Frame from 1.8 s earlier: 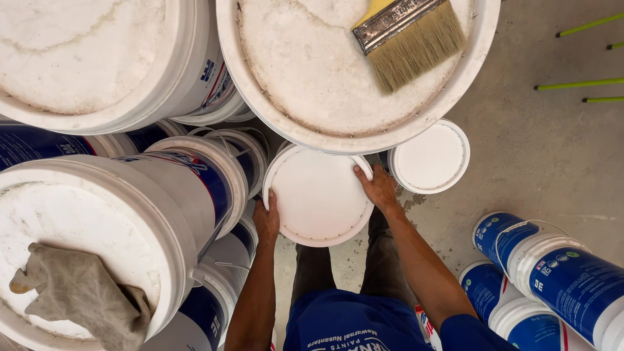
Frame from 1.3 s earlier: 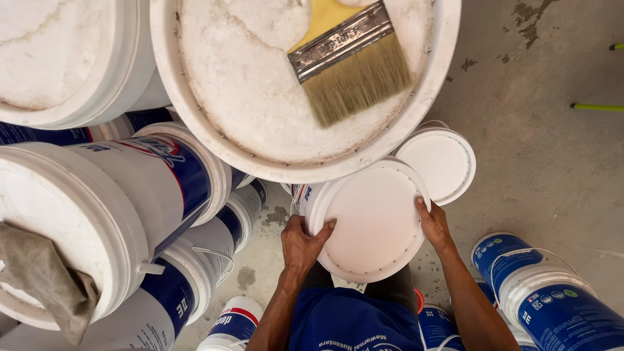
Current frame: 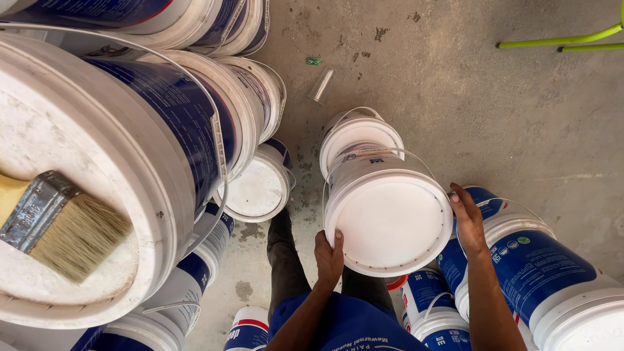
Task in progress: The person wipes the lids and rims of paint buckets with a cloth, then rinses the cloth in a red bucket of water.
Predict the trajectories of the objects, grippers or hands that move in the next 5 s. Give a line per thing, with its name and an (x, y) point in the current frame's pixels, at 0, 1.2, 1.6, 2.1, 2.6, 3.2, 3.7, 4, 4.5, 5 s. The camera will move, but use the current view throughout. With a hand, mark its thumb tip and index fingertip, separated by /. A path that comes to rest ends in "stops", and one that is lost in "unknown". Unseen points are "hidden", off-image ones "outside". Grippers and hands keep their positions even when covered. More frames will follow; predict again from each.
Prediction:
white paint bucket with blue label: (388, 216) (391, 203) (385, 203) (384, 204) (372, 148) stops
gray-brown cloth: outside outside outside outside outside outside outside (192, 347) (268, 256) (277, 173)
left hand: (339, 236)/(334, 237) (369, 178)/(346, 169) (368, 176)/(345, 168) (362, 181)/(341, 174) (263, 256)/(249, 250) outside outside outside (271, 295)/(275, 283) (221, 208)/(223, 200)
right hand: (454, 205)/(453, 195) (434, 227)/(437, 224) (432, 232)/(433, 226) (440, 219)/(439, 217) (324, 235)/(335, 216) outside outside (133, 307)/(131, 293) (233, 242)/(237, 223) (261, 176)/(266, 162)

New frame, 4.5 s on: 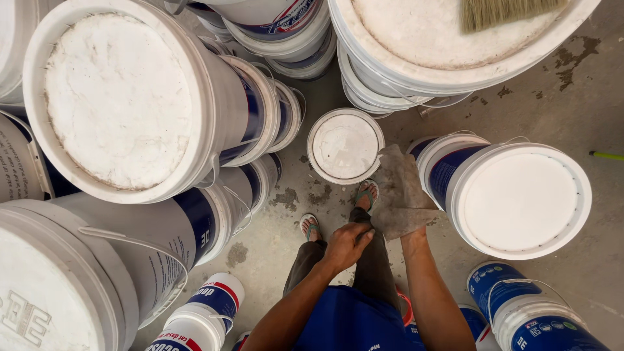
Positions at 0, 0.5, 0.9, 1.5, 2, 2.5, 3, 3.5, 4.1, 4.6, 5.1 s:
gray-brown cloth: (402, 193) (372, 154) (313, 149) (328, 147) (328, 165) (325, 159) (323, 147) (322, 149) (336, 153) (360, 147) (346, 135)
left hand: (373, 235)/(371, 229) (306, 157)/(304, 154) (288, 178)/(295, 161) (288, 162)/(297, 149) (287, 158)/(300, 144) (287, 159)/(299, 147) (286, 158)/(298, 147) (286, 158)/(297, 148) (311, 145)/(305, 146) stops
right hand: (377, 164)/(387, 152) (359, 149)/(371, 140) (301, 156)/(300, 141) (316, 145)/(326, 128) (317, 158)/(315, 148) (320, 165)/(317, 160) (318, 149)/(316, 139) (313, 148)/(316, 139) (328, 157)/(323, 147) (360, 150)/(368, 142) (336, 141)/(355, 130)

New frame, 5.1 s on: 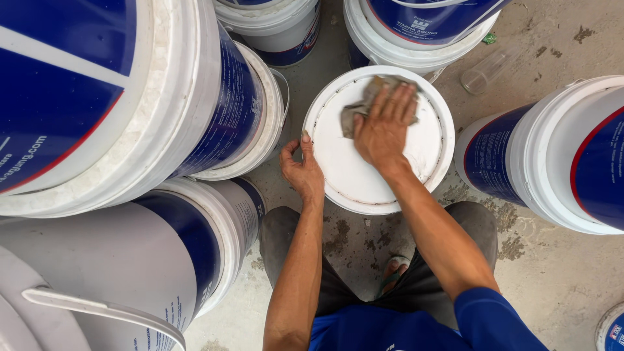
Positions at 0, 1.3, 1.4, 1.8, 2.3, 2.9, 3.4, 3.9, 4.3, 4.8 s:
gray-brown cloth: (378, 105) (361, 180) (390, 180) (409, 134) (356, 116) (353, 112) (345, 145) (342, 132) (339, 138) (341, 121)
left hand: (308, 142)/(300, 149) (296, 141)/(296, 144) (297, 142)/(297, 144) (296, 142)/(296, 145) (280, 154)/(291, 146) stops
right hand: (356, 127)/(390, 99) (368, 197)/(376, 204) (396, 175)/(394, 192) (387, 162)/(414, 139) (330, 130)/(334, 109) (329, 135)/(328, 126) (338, 178)/(329, 174) (330, 162)/(324, 158) (331, 170)/(325, 169) (326, 153)/(321, 149)

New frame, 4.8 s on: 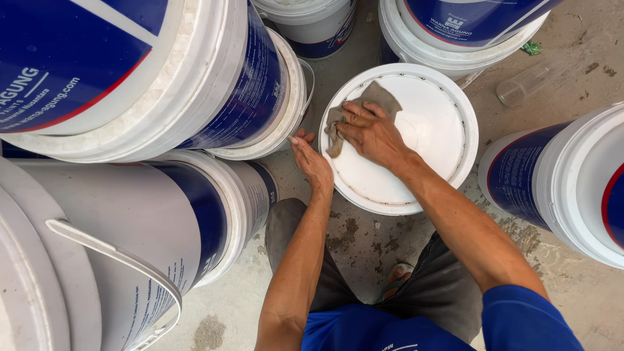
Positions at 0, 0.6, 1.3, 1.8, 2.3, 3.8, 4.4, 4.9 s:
gray-brown cloth: (361, 115) (364, 100) (372, 89) (441, 157) (523, 318) (484, 298) (484, 298) (447, 220)
small red bucket: outside outside outside outside outside (481, 308) (454, 233) (452, 233)
left hand: (292, 141)/(306, 133) (312, 130)/(310, 135) (332, 129)/(314, 134) (346, 131)/(326, 126) (520, 300)/(519, 286) (453, 281)/(453, 274) (424, 228)/(419, 207) (444, 220)/(433, 212)
right hand: (341, 145)/(337, 141) (354, 118)/(353, 110) (371, 109)/(366, 97) (421, 187)/(428, 173) (522, 318)/(518, 300) (512, 348)/(507, 346) (488, 251)/(495, 250) (446, 225)/(442, 219)

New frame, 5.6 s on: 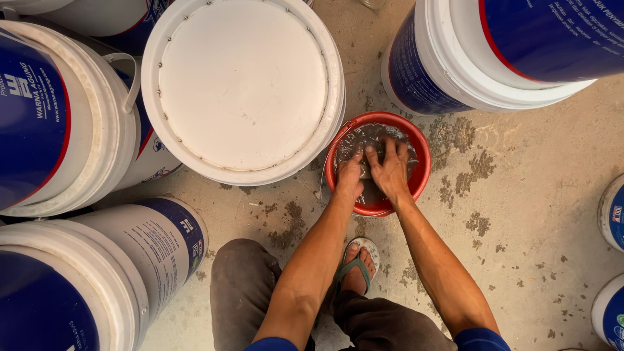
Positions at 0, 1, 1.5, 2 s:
left hand: (364, 153)/(359, 159) (370, 158)/(378, 164) (372, 160)/(381, 164) (373, 151)/(376, 162)
right hand: (372, 155)/(381, 147) (374, 149)/(372, 167) (373, 178)/(370, 168) (369, 156)/(371, 156)

